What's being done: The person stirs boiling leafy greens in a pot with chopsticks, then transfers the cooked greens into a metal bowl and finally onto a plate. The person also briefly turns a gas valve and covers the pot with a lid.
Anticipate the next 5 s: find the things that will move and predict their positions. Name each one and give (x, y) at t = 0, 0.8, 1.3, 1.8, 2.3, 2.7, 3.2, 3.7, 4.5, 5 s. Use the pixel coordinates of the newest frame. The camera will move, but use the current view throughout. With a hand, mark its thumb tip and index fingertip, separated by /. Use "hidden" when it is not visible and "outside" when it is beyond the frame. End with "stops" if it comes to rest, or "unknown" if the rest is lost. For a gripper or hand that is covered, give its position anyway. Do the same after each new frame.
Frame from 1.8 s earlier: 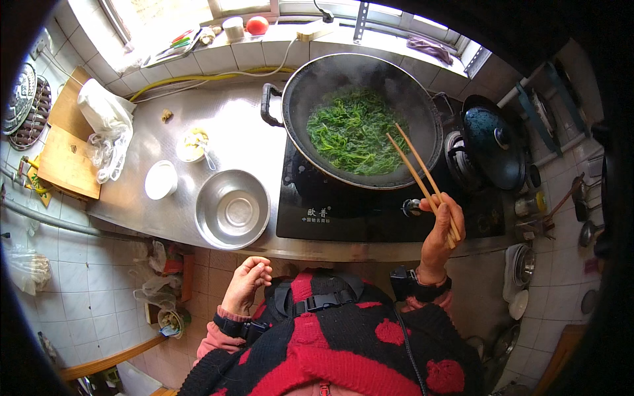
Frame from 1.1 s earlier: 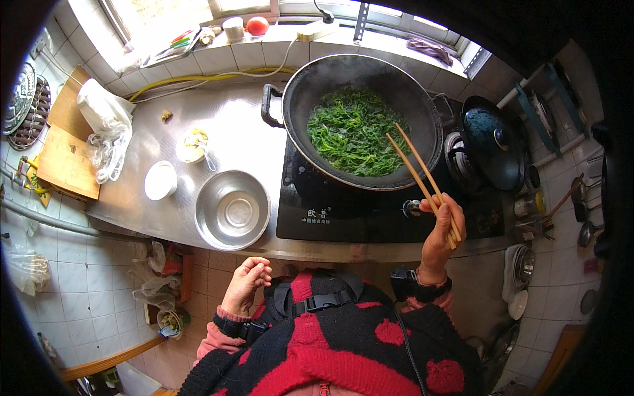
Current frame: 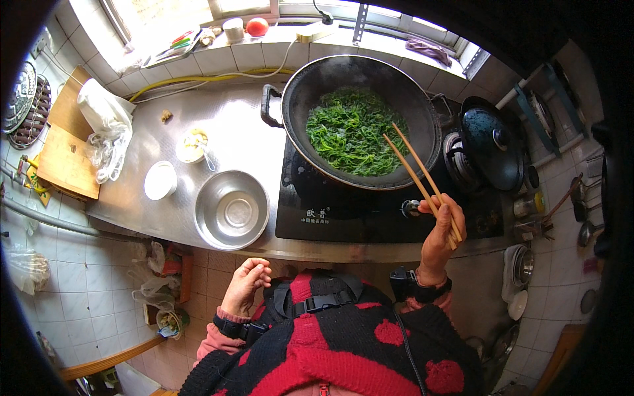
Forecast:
pair of wooden chopsticks: hidden (410, 179) (415, 161) (444, 135) (402, 107) (400, 106) (401, 117) (388, 132) (397, 142) (418, 135)

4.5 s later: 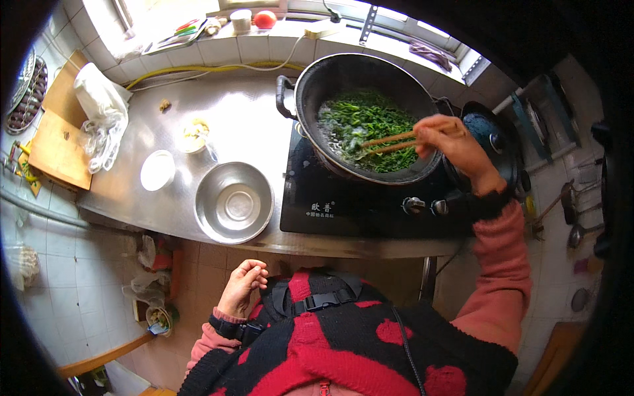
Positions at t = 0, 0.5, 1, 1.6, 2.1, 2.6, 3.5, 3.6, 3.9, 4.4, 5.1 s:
pair of wooden chopsticks: (406, 139) (426, 133) (425, 123) (413, 74) (373, 92) (439, 141) (373, 157) (378, 154) (438, 120) (422, 96) (417, 84)
leafy greens: (369, 132) (369, 127) (355, 127) (360, 130) (362, 136) (368, 134) (356, 123) (358, 124) (362, 132) (350, 125) (362, 131)
right hand: (427, 129)/(420, 131) (444, 120)/(439, 124) (443, 106)/(437, 108) (419, 61)/(417, 68) (380, 74)/(378, 81) (465, 127)/(456, 123) (377, 168)/(382, 161) (381, 168)/(387, 163) (459, 100)/(449, 104) (455, 82)/(443, 86) (430, 68)/(424, 74)

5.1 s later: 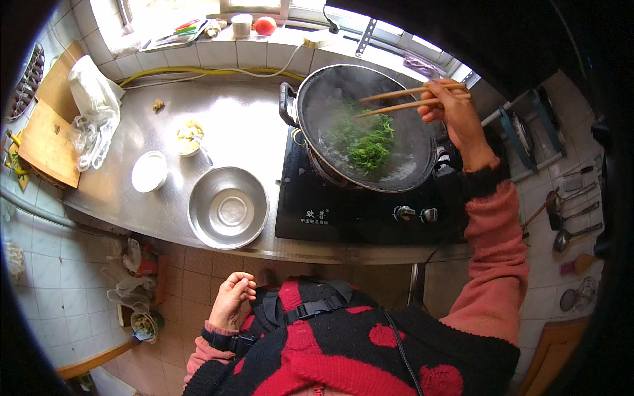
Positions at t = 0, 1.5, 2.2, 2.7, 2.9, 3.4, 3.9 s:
pair of wooden chopsticks: (414, 98) (401, 121) (427, 128) (448, 138) (425, 137) (427, 113) (451, 94)
leafy greens: (360, 141) (359, 145) (355, 127) (360, 139) (360, 140) (357, 112) (370, 81)
right hand: (428, 84)/(421, 89) (409, 101)/(404, 110) (455, 124)/(443, 127) (474, 127)/(464, 128) (441, 120)/(433, 124) (461, 116)/(450, 118) (489, 111)/(475, 106)

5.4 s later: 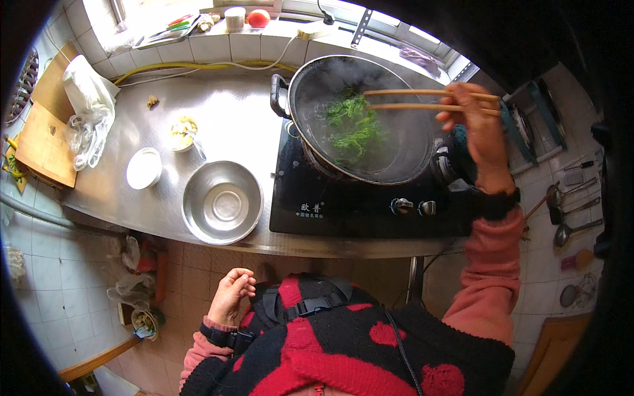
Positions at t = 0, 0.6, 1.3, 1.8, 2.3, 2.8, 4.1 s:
pair of wooden chopsticks: (432, 101) (435, 91) (445, 134) (433, 124) (409, 149) (387, 131) (427, 151)
leafy greens: (353, 125) (355, 107) (354, 128) (356, 131) (356, 127) (348, 126) (358, 129)
right hand: (456, 90)/(443, 93) (469, 91)/(455, 91) (466, 119)/(459, 121) (448, 125)/(440, 126) (422, 138)/(415, 141) (398, 127)/(390, 128) (443, 144)/(436, 146)

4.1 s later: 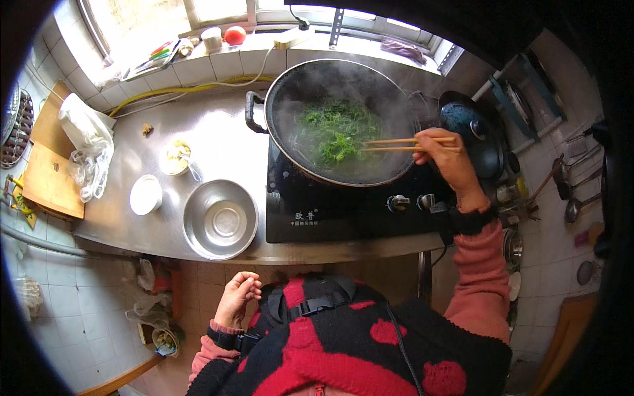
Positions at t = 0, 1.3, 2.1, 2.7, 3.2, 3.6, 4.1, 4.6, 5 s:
pair of wooden chopsticks: (411, 145) (424, 161) (422, 172) (423, 174) (422, 173) stops
right hand: (427, 135)/(420, 138) (454, 173)/(443, 166) (442, 193)/(437, 183) stops

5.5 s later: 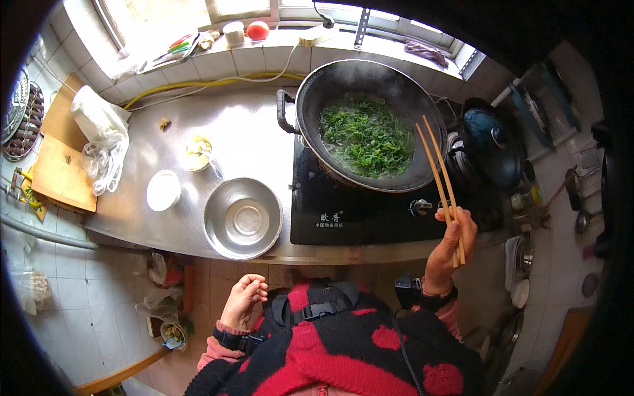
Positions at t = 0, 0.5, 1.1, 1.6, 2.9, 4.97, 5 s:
pair of wooden chopsticks: (443, 188) (438, 189) (439, 211) (117, 289) (24, 184) (404, 302) (409, 297)
yellow gas valve handle: (25, 175) (25, 175) (25, 175) (25, 175) (25, 193) (13, 218) (13, 218)
left hand: (257, 280)/(261, 280) (250, 304)/(254, 303) (242, 327)/(245, 324) (175, 357)/(179, 355) unknown
right hand: (454, 225)/(455, 208) (446, 231)/(452, 211) (446, 261)/(453, 236) (118, 289)/(124, 286) (22, 189)/(29, 186) (390, 297)/(387, 302) (398, 293)/(395, 298)

